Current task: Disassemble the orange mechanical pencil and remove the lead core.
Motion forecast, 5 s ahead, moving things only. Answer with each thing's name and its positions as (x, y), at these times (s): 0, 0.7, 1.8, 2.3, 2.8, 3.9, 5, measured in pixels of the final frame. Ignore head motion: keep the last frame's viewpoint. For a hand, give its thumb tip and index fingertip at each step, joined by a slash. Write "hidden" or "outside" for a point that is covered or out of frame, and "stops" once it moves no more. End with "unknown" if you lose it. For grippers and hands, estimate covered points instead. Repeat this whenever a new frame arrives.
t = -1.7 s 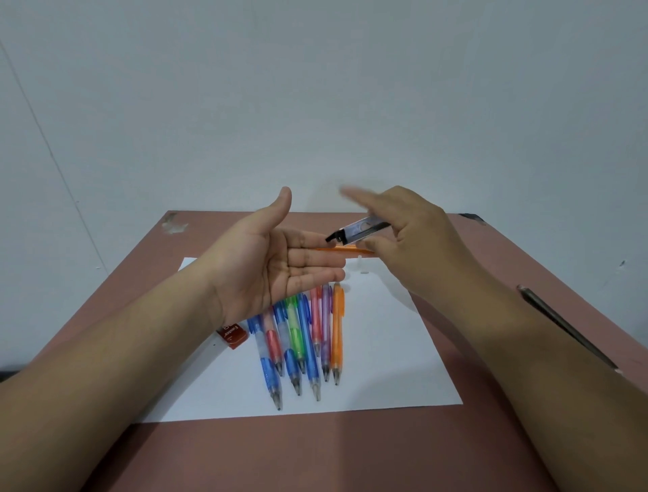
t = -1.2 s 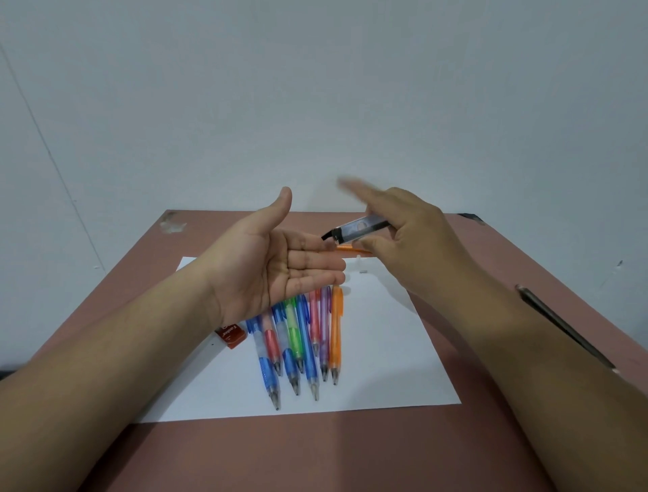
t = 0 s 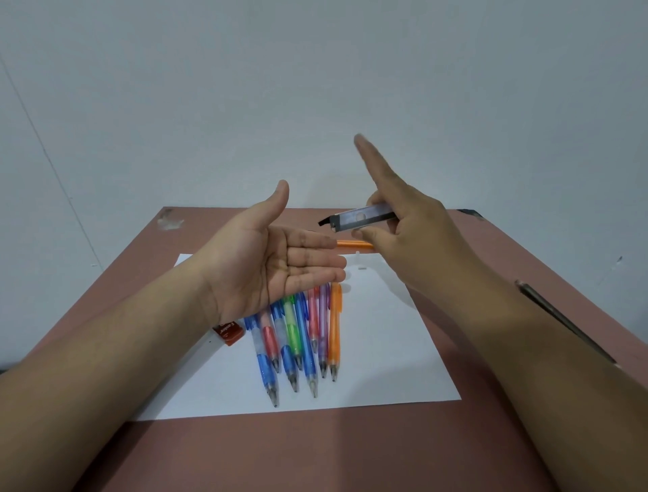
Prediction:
clear lead refill case with black cap: (362, 216) (361, 225) (360, 231) (364, 226) (360, 218) (452, 269) (488, 297)
thin pencil lead: hidden hidden hidden hidden hidden (364, 321) (379, 343)
left hand: (293, 186)/(336, 250) (291, 184)/(333, 251) (287, 183)/(329, 248) (288, 183)/(333, 250) (279, 177)/(326, 251) (358, 340)/(371, 342) (342, 344)/(366, 371)
right hand: (362, 222)/(349, 151) (360, 228)/(342, 161) (360, 233)/(337, 174) (366, 233)/(336, 183) (370, 225)/(321, 194) (422, 301)/(396, 126) (454, 333)/(438, 153)

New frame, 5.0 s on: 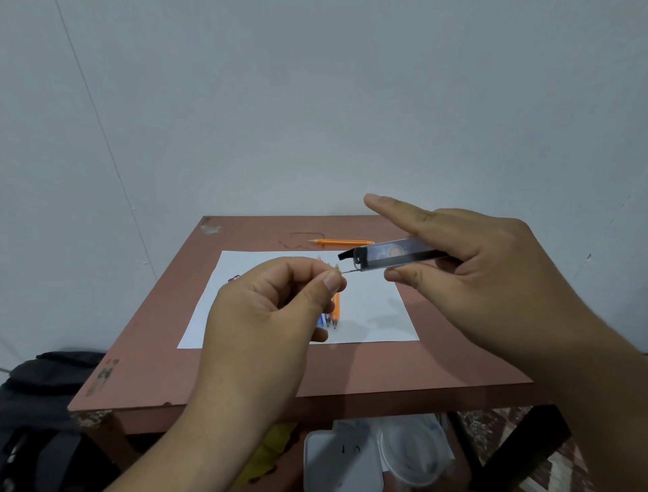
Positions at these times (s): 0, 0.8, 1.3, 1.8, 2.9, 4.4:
clear lead refill case with black cap: (397, 253) (421, 259) (383, 287) (366, 293) (394, 310) (380, 321)
thin pencil lead: (348, 272) (289, 268) (358, 331) hidden (291, 299) (324, 288)
left hand: (333, 273)/(343, 284) (231, 267)/(250, 280) (328, 327)/(337, 336) (299, 323)/(313, 328) (245, 307)/(258, 310) (289, 297)/(293, 300)
right hand: (387, 273)/(371, 191) (405, 279)/(398, 219) (360, 300)/(358, 258) (346, 311)/(355, 282) (376, 314)/(391, 259) (363, 305)/(360, 268)

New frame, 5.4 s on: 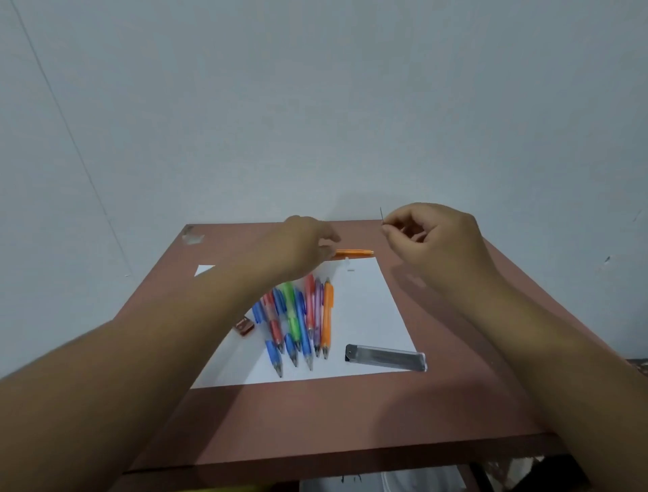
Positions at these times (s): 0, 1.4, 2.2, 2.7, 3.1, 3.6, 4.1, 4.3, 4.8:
orange mechanical pencil: (344, 254) (304, 215) (307, 219) (308, 217) (301, 217) (297, 227) (297, 228) (297, 228) (300, 233)
thin pencil lead: (382, 217) (343, 190) (347, 190) (329, 199) hidden hidden hidden hidden hidden
small pencil eraser plug: (350, 270) (350, 270) (350, 270) (350, 270) (350, 270) (344, 247) (337, 222) (337, 224) (339, 234)
left hand: (332, 245)/(338, 237) (307, 224)/(309, 213) (307, 229)/(308, 216) (309, 231)/(311, 219) (301, 229)/(301, 221) (297, 230)/(299, 218) (295, 230)/(299, 218) (295, 230)/(298, 219) (294, 232)/(301, 224)
right hand: (391, 228)/(383, 232) (338, 198)/(336, 194) (342, 202)/(337, 197) (336, 210)/(335, 191) (361, 249)/(354, 252) (350, 252)/(355, 261) (343, 221)/(343, 226) (342, 224)/(343, 228) (346, 230)/(345, 236)

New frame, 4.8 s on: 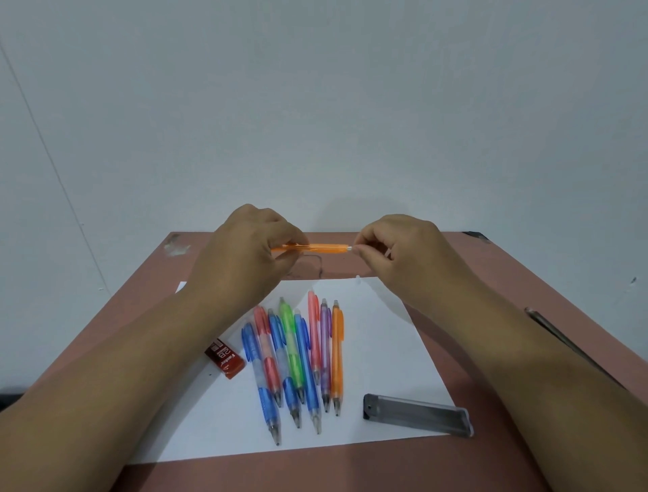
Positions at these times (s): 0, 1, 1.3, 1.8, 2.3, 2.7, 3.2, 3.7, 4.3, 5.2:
orange mechanical pencil: (307, 248) (316, 249) (311, 249) (305, 251) (304, 252) (306, 252) (311, 251) (349, 239) (418, 234) (421, 234)
small pencil eraser plug: (351, 249) (357, 235) (352, 237) (345, 244) (343, 245) hidden hidden hidden hidden hidden
small clear pencil cap: (357, 278) (357, 278) (357, 278) (357, 278) (352, 243) (349, 246) (351, 244) (381, 207) (462, 201) (469, 201)
left hand: (297, 246)/(306, 235) (313, 253)/(313, 240) (307, 252)/(309, 242) (300, 251)/(302, 247) (298, 252)/(301, 246) (301, 253)/(304, 246) (305, 252)/(310, 243) (344, 258)/(347, 244) (309, 210)/(360, 277) (311, 214)/(369, 281)
right hand: (360, 244)/(359, 251) (364, 230)/(361, 232) (357, 236)/(356, 231) (359, 274)/(355, 276) (360, 241)/(358, 234) (359, 243)/(355, 238) (356, 243)/(354, 237) (361, 215)/(347, 225) (457, 192)/(440, 224) (459, 194)/(446, 225)

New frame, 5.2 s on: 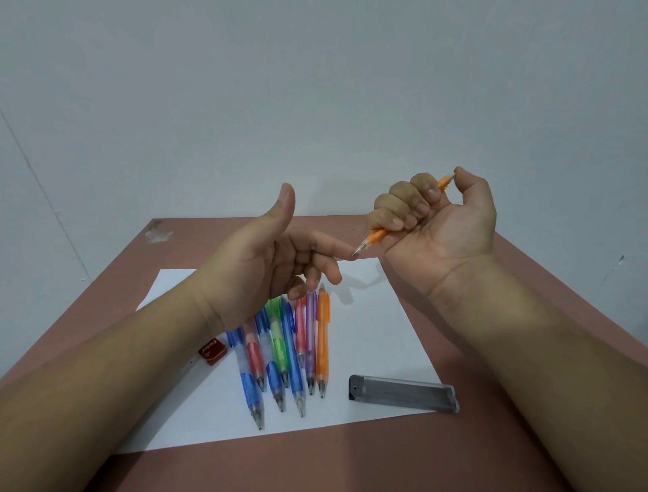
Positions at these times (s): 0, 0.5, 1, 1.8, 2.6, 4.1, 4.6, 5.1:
left hand: (290, 191)/(353, 261) (290, 194)/(353, 261) (294, 200)/(353, 260) (295, 199)/(356, 260) (297, 204)/(354, 257) (302, 217)/(338, 256) (322, 238)/(333, 272) (347, 280)/(359, 263)
right hand: (446, 170)/(432, 201) (445, 171)/(433, 201) (451, 165)/(434, 200) (451, 166)/(436, 201) (449, 168)/(438, 200) (437, 181)/(428, 213) (434, 178)/(425, 210) (433, 177)/(425, 209)

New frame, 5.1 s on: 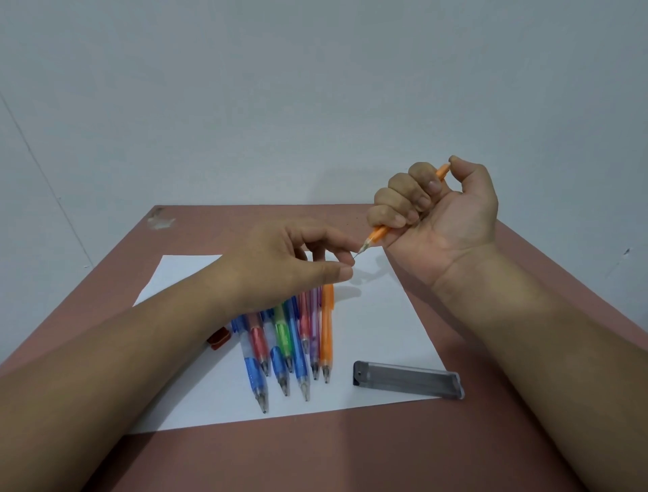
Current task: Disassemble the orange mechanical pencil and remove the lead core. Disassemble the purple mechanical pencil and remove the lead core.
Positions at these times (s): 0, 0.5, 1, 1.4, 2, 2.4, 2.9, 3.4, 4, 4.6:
orange mechanical pencil: (408, 205) (407, 205) (405, 204) (399, 202) (334, 199) (339, 217) (539, 223) (605, 305) (579, 326) hidden
small clear pencil cap: hidden hidden hidden (442, 159) (511, 173) (562, 183) (630, 197) (571, 249) (548, 280) hidden
left hand: (352, 266)/(365, 249) (356, 262)/(368, 247) (359, 259)/(363, 252) (353, 254)/(357, 246) (276, 196)/(282, 199) (288, 201)/(289, 189) (427, 255)/(430, 230) (608, 361)/(560, 310) (614, 367)/(543, 337) (364, 313)/(351, 283)
right hand: (442, 162)/(433, 195) (440, 161)/(433, 195) (440, 160)/(431, 195) (441, 148)/(422, 190) (357, 199)/(354, 198) (362, 224)/(359, 221) (583, 213)/(586, 188) (589, 275)/(579, 262) (561, 278)/(552, 281) (482, 282)/(468, 284)

